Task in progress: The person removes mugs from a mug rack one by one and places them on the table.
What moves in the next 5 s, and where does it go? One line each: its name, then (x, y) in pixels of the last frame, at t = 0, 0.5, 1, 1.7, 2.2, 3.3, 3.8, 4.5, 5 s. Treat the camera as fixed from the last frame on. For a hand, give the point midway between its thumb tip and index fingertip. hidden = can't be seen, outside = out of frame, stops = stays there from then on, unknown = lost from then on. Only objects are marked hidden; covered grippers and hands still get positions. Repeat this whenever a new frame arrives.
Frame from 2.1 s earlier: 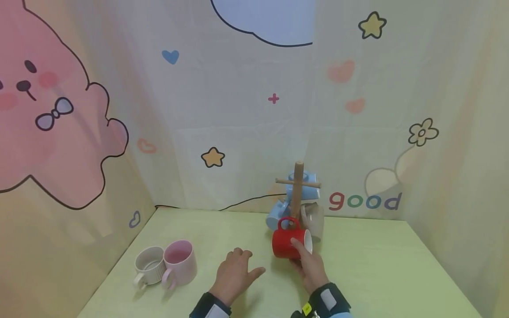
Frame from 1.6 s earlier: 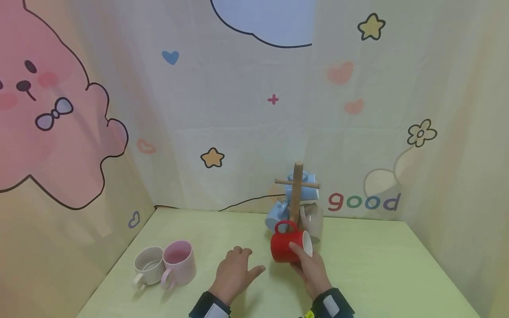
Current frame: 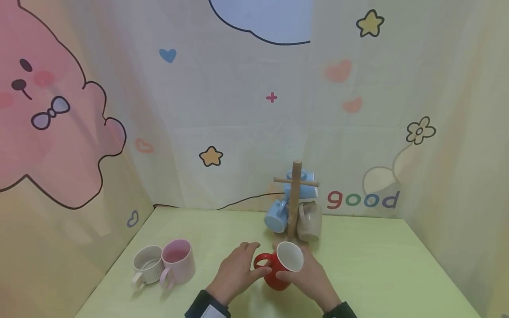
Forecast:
red mug: (283, 265) (281, 271) (280, 275) (281, 279) (280, 277) (253, 260) (229, 254) (210, 255) (207, 259)
left hand: (268, 252) (271, 267) (272, 277) (275, 284) (272, 281) (246, 266) (225, 261) (209, 262) (207, 266)
right hand: (282, 252) (281, 261) (280, 267) (283, 273) (281, 270) (301, 284) stops

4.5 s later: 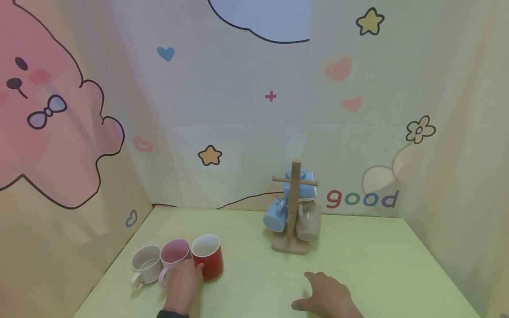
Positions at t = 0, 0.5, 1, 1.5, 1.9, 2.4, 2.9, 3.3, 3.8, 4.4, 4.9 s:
red mug: (207, 257) (204, 260) (206, 260) (198, 245) stops
left hand: (208, 262) (206, 266) (206, 263) (212, 252) (235, 241) (256, 228) (268, 198) (278, 181) (278, 184) (279, 185) (280, 190)
right hand: (299, 283) (299, 284) (299, 285) (300, 284) (300, 279) (306, 262) (312, 218) (314, 188) (312, 185) (313, 184) (312, 179)

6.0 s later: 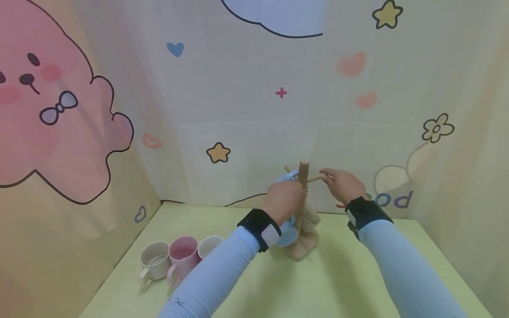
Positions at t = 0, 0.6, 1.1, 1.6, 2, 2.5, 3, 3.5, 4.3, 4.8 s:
light blue mug: (289, 181) (285, 190) (287, 190) (281, 192) (278, 194) (277, 198) (277, 199) (277, 200) stops
wooden mug rack: (301, 210) (299, 210) (300, 210) (296, 208) (294, 206) (293, 205) (292, 204) stops
left hand: (302, 197) (282, 172) (290, 170) (283, 172) (280, 175) (279, 177) stops
right hand: (321, 173) (313, 215) (313, 222) (314, 218) (312, 214) (310, 212) (309, 208) (307, 206) stops

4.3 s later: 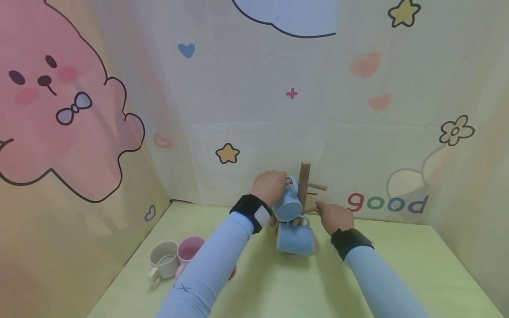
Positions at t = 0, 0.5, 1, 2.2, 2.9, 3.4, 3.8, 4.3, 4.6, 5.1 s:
light blue mug: (288, 203) (289, 204) (289, 204) (285, 201) (285, 201) (285, 201) (275, 196) (258, 200) (257, 210) (264, 232)
left hand: (288, 183) (288, 183) (287, 186) (274, 192) (285, 192) (284, 192) (273, 189) (257, 192) (256, 200) (264, 220)
right hand: (316, 206) (316, 204) (316, 206) (308, 251) (309, 261) (309, 265) (310, 269) stops

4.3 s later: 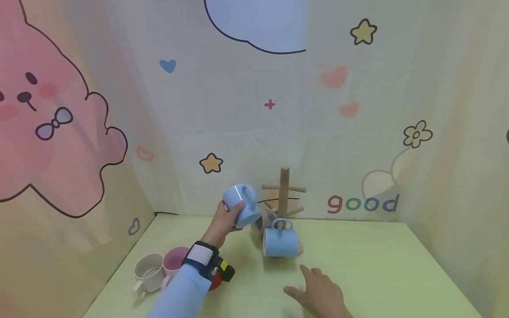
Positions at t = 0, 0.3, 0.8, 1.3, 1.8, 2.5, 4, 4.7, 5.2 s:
light blue mug: (242, 206) (241, 215) (248, 236) (258, 248) (271, 261) (276, 267) (257, 265) (245, 266) (237, 265)
left hand: (240, 198) (239, 206) (248, 225) (257, 240) (269, 254) (275, 260) (231, 240) (213, 240) (213, 241)
right hand: (294, 271) (295, 271) (296, 270) (292, 266) (284, 268) (287, 280) (263, 274) (246, 275) (236, 274)

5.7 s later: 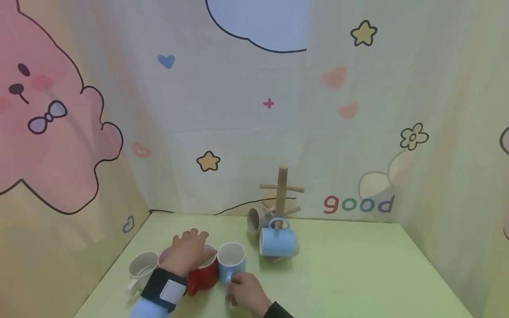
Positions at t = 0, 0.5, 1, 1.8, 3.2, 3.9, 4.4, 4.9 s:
left hand: (217, 239) (228, 240) (239, 241) (246, 244) (250, 248) (250, 248) (250, 248) (250, 242)
right hand: (233, 277) (250, 262) (273, 254) (296, 244) (284, 234) (284, 235) (283, 236) (280, 240)

